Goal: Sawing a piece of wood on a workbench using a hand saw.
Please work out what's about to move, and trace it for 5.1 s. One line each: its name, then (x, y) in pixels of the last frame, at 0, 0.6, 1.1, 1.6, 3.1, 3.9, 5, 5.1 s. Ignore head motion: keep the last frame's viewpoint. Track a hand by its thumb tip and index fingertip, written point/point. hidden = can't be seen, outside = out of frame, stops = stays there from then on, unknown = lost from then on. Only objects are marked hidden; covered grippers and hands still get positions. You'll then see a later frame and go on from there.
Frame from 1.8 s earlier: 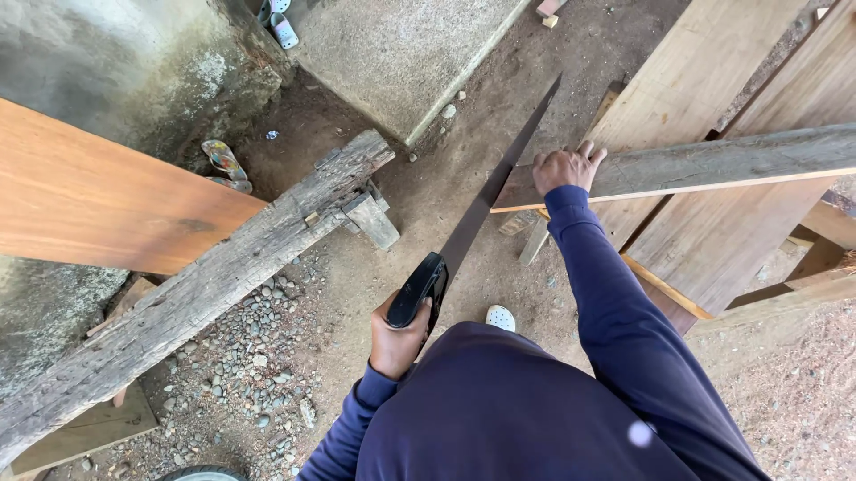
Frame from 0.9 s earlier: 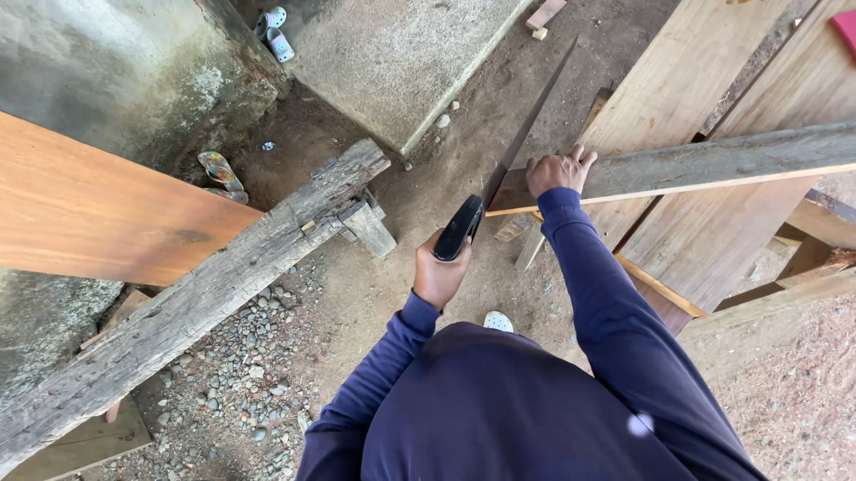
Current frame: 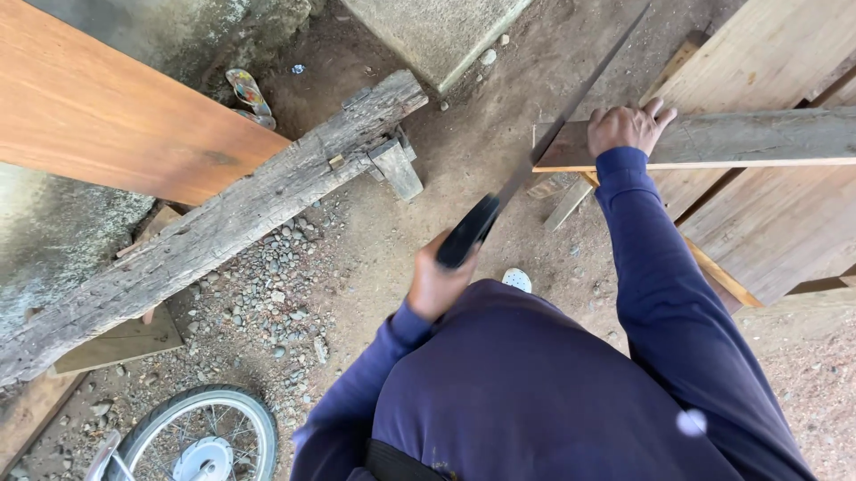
hand saw with black handle: (532, 159) (525, 170) (553, 127) (559, 126) (527, 169) (522, 187) (537, 150) (516, 182)
long narrow gray wooden plank: (729, 140) (730, 139) (732, 142) (743, 142) (613, 138) (698, 141) (722, 136) (723, 140)
left hand: (477, 249)/(469, 250) (469, 260)/(458, 264) (502, 215)/(495, 216) (517, 199)/(510, 200) (496, 246)/(492, 233) (483, 274)/(475, 250) (503, 243)/(491, 220) (484, 274)/(474, 256)
right hand: (600, 107)/(614, 128) (599, 108)/(614, 125) (598, 109)/(611, 134) (597, 110)/(611, 134) (622, 102)/(626, 104) (609, 99)/(629, 123) stops

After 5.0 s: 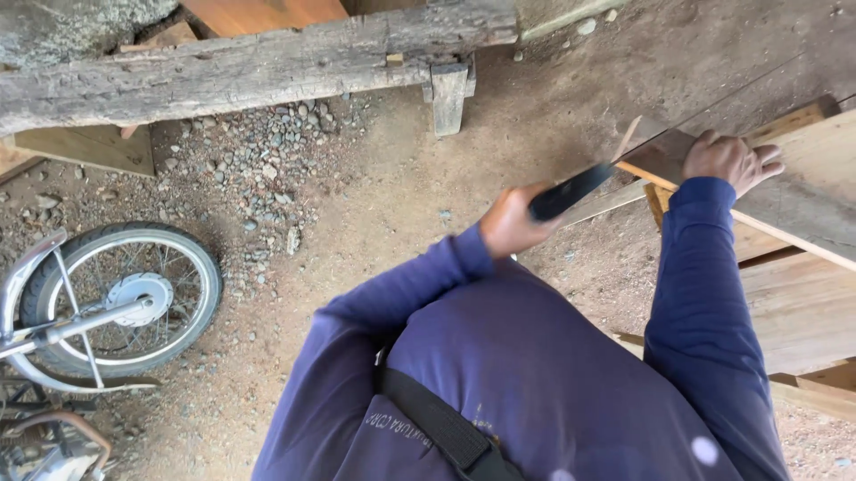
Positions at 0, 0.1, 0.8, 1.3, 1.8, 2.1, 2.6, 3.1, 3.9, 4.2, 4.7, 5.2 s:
hand saw with black handle: (649, 142) (610, 164) (594, 171) (652, 138) (642, 135) (623, 153) (614, 153) (549, 192) (616, 152) (626, 143) (637, 138) (602, 150)
long narrow gray wooden plank: (796, 211) (795, 216) (793, 215) (779, 207) (774, 204) (776, 207) (785, 202) (770, 203) (767, 204) (772, 203) (778, 204) (796, 229)
left hand: (560, 218)/(559, 190) (528, 239)/(526, 218) (503, 241)/(497, 228) (565, 212)/(566, 189) (561, 206)/(562, 176) (542, 229)/(543, 202) (542, 224)/(537, 198) (475, 257)/(471, 243) (545, 231)/(542, 198) (558, 212)/(559, 182) (551, 223)/(548, 202) (522, 211)/(514, 203)
right hand: (718, 125)/(712, 165) (712, 127)/(716, 161) (713, 128)/(716, 153) (714, 126)/(719, 156) (711, 125)/(717, 146) (721, 127)/(727, 145) (719, 123)/(727, 146) (722, 127)/(737, 140) (717, 129)/(723, 144) (725, 137)/(726, 137) (765, 235)/(825, 191) (735, 243)/(790, 194)

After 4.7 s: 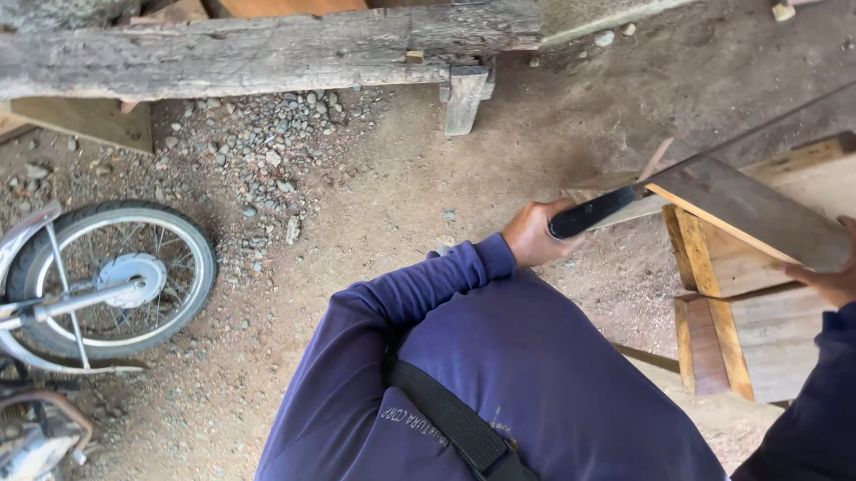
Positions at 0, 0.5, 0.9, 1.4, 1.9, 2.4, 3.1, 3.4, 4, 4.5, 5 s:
hand saw with black handle: (682, 163) (643, 171) (597, 152) (563, 120) (389, 95) (290, 23) outside outside outside outside outside
long narrow gray wooden plank: (796, 234) (816, 261) (832, 286) (764, 279) (592, 262) (455, 205) (465, 77) (426, 54) stops
left hand: (585, 240)/(582, 219) (557, 225)/(549, 217) (504, 193)/(495, 195) (463, 164)/(449, 164) (291, 137)/(280, 132) (189, 47)/(188, 42) outside outside outside outside outside
right hand: (782, 264)/(846, 225) (756, 270)/(815, 227) (718, 268)/(777, 212) (712, 286)/(752, 232) (555, 275)/(592, 230) (424, 206)/(455, 171) (428, 80)/(446, 50) (366, 45)/(390, 16) (338, 42)/(361, 15) (357, 19)/outside (364, 16)/(404, 7)

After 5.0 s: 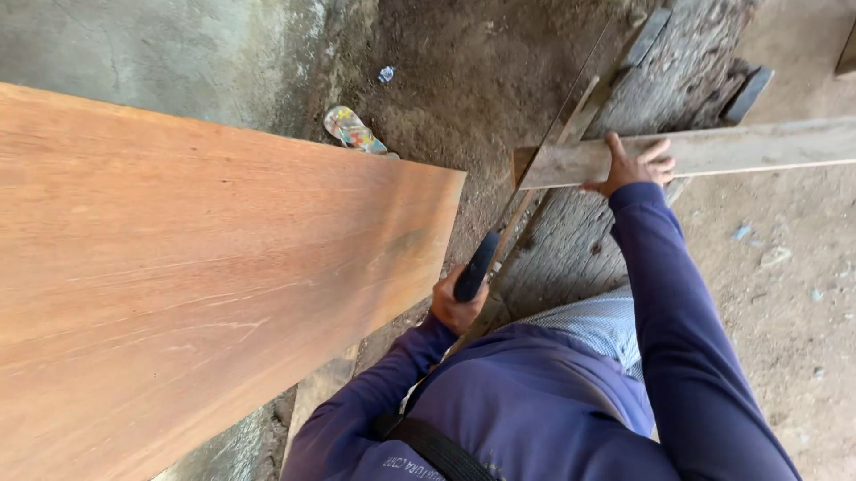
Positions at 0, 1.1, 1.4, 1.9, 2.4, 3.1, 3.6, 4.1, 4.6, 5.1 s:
hand saw with black handle: (519, 190) (538, 151) (510, 198) (537, 149) (548, 130) (551, 129) (548, 140) (533, 162) (512, 201) (516, 196)
left hand: (484, 281)/(475, 281) (514, 228)/(506, 223) (470, 282)/(466, 276) (514, 245)/(505, 233) (530, 218)/(520, 208) (529, 218)/(520, 210) (531, 229)/(522, 222) (507, 252)/(497, 242) (479, 307)/(473, 301) (485, 294)/(480, 286)

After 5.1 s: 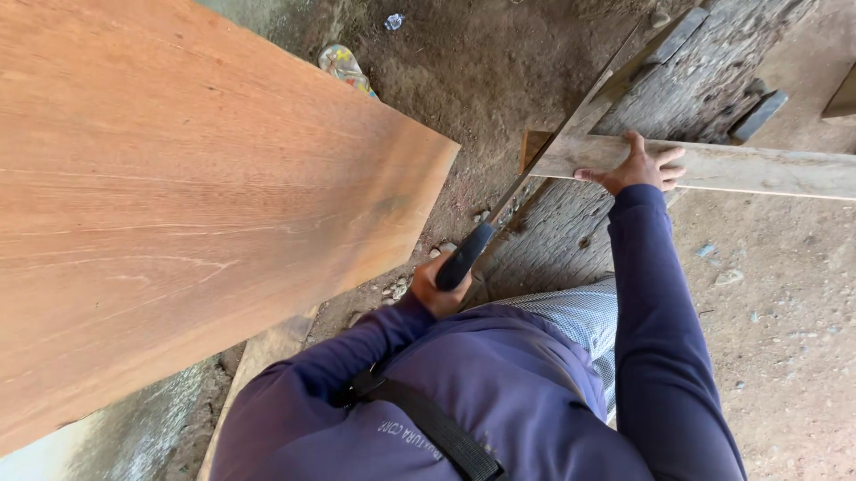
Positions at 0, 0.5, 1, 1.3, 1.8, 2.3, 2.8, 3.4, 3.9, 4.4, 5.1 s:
hand saw with black handle: (524, 175) (582, 108) (586, 104) (569, 116) (556, 129) (533, 163) (512, 178) (514, 178) (557, 130) (538, 161) (549, 141)
long narrow gray wooden plank: (742, 168) (740, 182) (745, 191) (735, 181) (728, 180) (728, 180) (726, 178) (729, 180) (731, 181) (745, 173) (744, 163)
left hand: (474, 271)/(469, 262) (534, 192)/(524, 180) (534, 192)/(529, 176) (514, 214)/(508, 203) (504, 223)/(496, 211) (471, 254)/(468, 241) (448, 280)/(442, 268) (453, 272)/(451, 255) (500, 228)/(492, 214) (482, 267)/(473, 263) (496, 245)/(487, 239)
right hand: (575, 179)/(625, 135) (573, 174)/(631, 135) (569, 178)/(608, 125) (570, 181)/(608, 130) (571, 174)/(609, 126) (576, 181)/(612, 131) (572, 178)/(610, 130) (572, 181)/(608, 133) (574, 178)/(612, 131) (573, 185)/(621, 130) (568, 167)/(632, 113)

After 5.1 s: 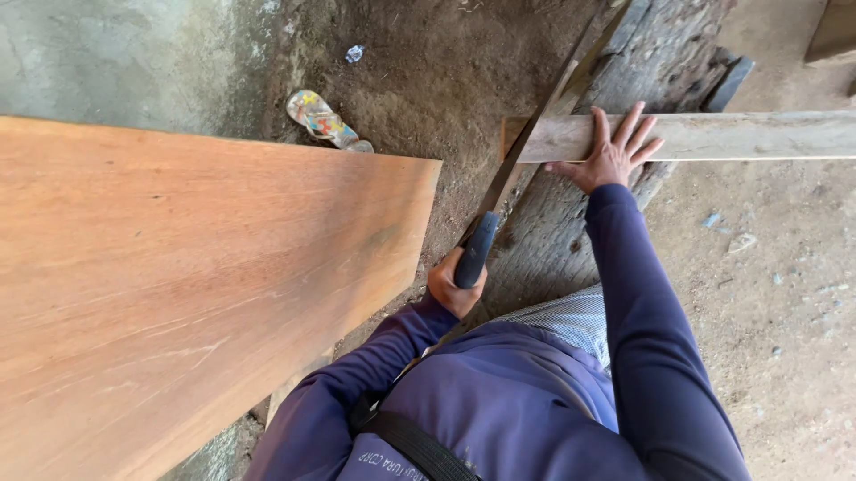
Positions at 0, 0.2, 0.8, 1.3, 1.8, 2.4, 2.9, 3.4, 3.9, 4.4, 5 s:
hand saw with black handle: (515, 155) (514, 155) (514, 167) (506, 175) (515, 156) (521, 145) (542, 114) (536, 114) (505, 173) (500, 184) (516, 159)
long narrow gray wooden plank: (722, 136) (712, 136) (709, 130) (715, 129) (717, 130) (716, 130) (715, 134) (706, 134) (708, 139) (718, 134) (744, 130)
left hand: (483, 267)/(473, 263) (477, 264)/(467, 260) (484, 283)/(473, 272) (465, 300)/(457, 290) (483, 276)/(470, 260) (491, 257)/(478, 241) (515, 214)/(505, 206) (510, 211)/(500, 207) (470, 284)/(462, 271) (461, 296)/(454, 284) (473, 269)/(465, 259)
right hand: (545, 172)/(598, 105) (561, 159)/(625, 101) (599, 111)/(636, 113) (600, 112)/(627, 112) stops

